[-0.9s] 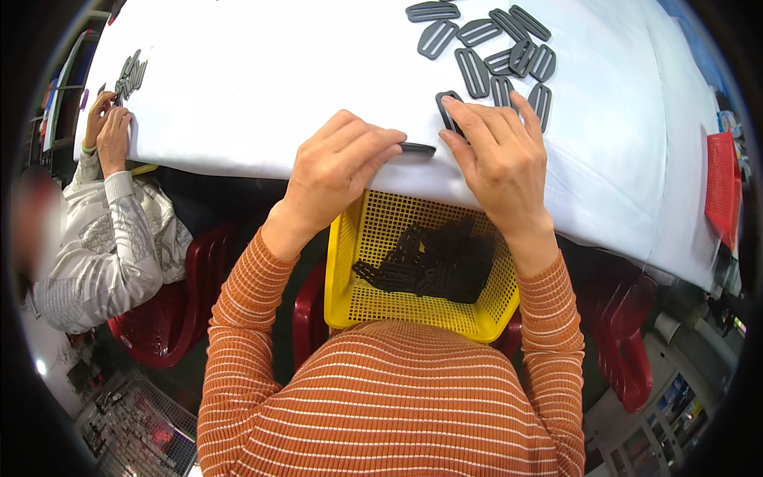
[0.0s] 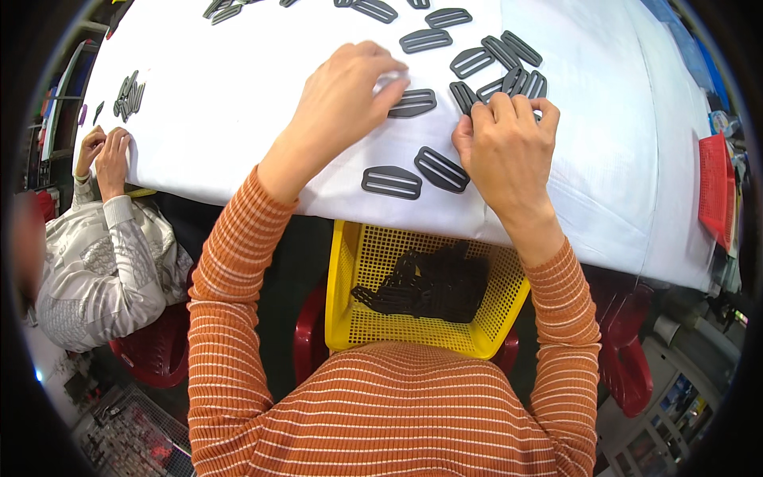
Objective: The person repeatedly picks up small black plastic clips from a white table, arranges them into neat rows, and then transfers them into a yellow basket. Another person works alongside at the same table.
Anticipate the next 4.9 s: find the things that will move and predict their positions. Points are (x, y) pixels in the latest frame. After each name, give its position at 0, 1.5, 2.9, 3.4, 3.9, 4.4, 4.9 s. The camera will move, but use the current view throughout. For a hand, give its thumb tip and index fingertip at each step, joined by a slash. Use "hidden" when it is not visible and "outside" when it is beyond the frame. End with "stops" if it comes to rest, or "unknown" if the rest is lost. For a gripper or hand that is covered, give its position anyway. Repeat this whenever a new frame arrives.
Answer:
black plastic clip: (441, 169) (424, 165) hidden (441, 222) stops
black plastic clip: (465, 99) (459, 191) stops
black plastic clip: hidden (550, 141) (548, 219) stops
black plastic clip: (409, 104) (410, 198) stops
black plastic clip: (472, 61) (472, 61) (472, 61) (472, 61) (472, 61) (472, 61) (500, 139)
black plastic clip: (501, 51) (501, 51) (501, 51) (533, 76) (566, 97) (539, 173) (539, 173)
black plastic clip: (521, 48) (521, 48) (521, 48) (521, 48) (521, 48) (545, 74) (544, 131)
black plastic clip: (514, 82) (514, 82) (548, 152) (537, 141) (539, 199) stops
black plastic clip: (494, 91) (494, 91) hidden (523, 142) (512, 150) (519, 167) (499, 185)
black plastic clip: (534, 87) (534, 87) (561, 144) (568, 177) stops
left hand: (403, 80)/(402, 69) (488, 221)/(513, 201) (533, 171)/(553, 146) (510, 154)/(541, 124) (502, 164)/(518, 136) (503, 168)/(504, 154) (482, 143)/(492, 120)
right hand: (467, 118)/(483, 121) (551, 172)/(564, 152) (572, 124)/(574, 108) (557, 85)/(554, 81) (566, 138)/(568, 119) (552, 102)/(555, 89) (526, 82)/(524, 60)

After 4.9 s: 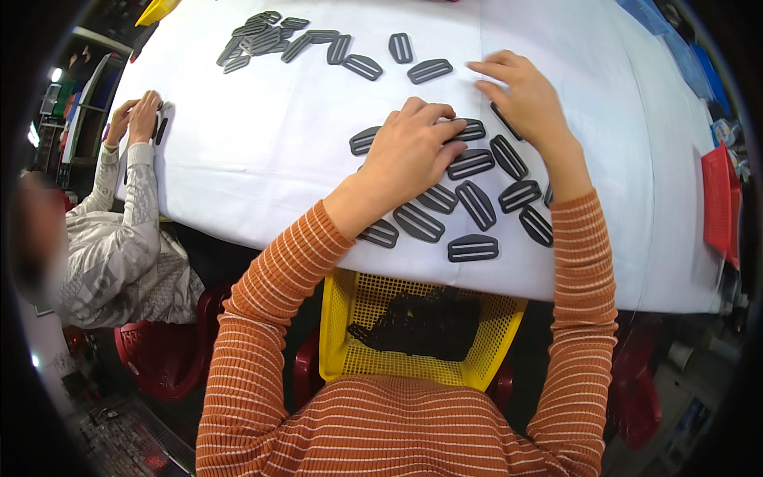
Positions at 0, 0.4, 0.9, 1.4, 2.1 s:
black plastic clip: (464, 130) (448, 133) stops
black plastic clip: (429, 70) (442, 114) stops
black plastic clip: (362, 67) (367, 81) (387, 103) (389, 108) (376, 105)
black plastic clip: (401, 48) (401, 48) (420, 63) (418, 82) (418, 82)
left hand: (450, 139)/(456, 118) (355, 86)/(361, 70) (403, 115)/(381, 93) (396, 111)/(395, 90) (365, 87)/(364, 78)
right hand: (483, 86)/(479, 70) (426, 89)/(434, 87) (426, 61)/(439, 59) (476, 91)/(470, 82) (461, 126)/(451, 111)

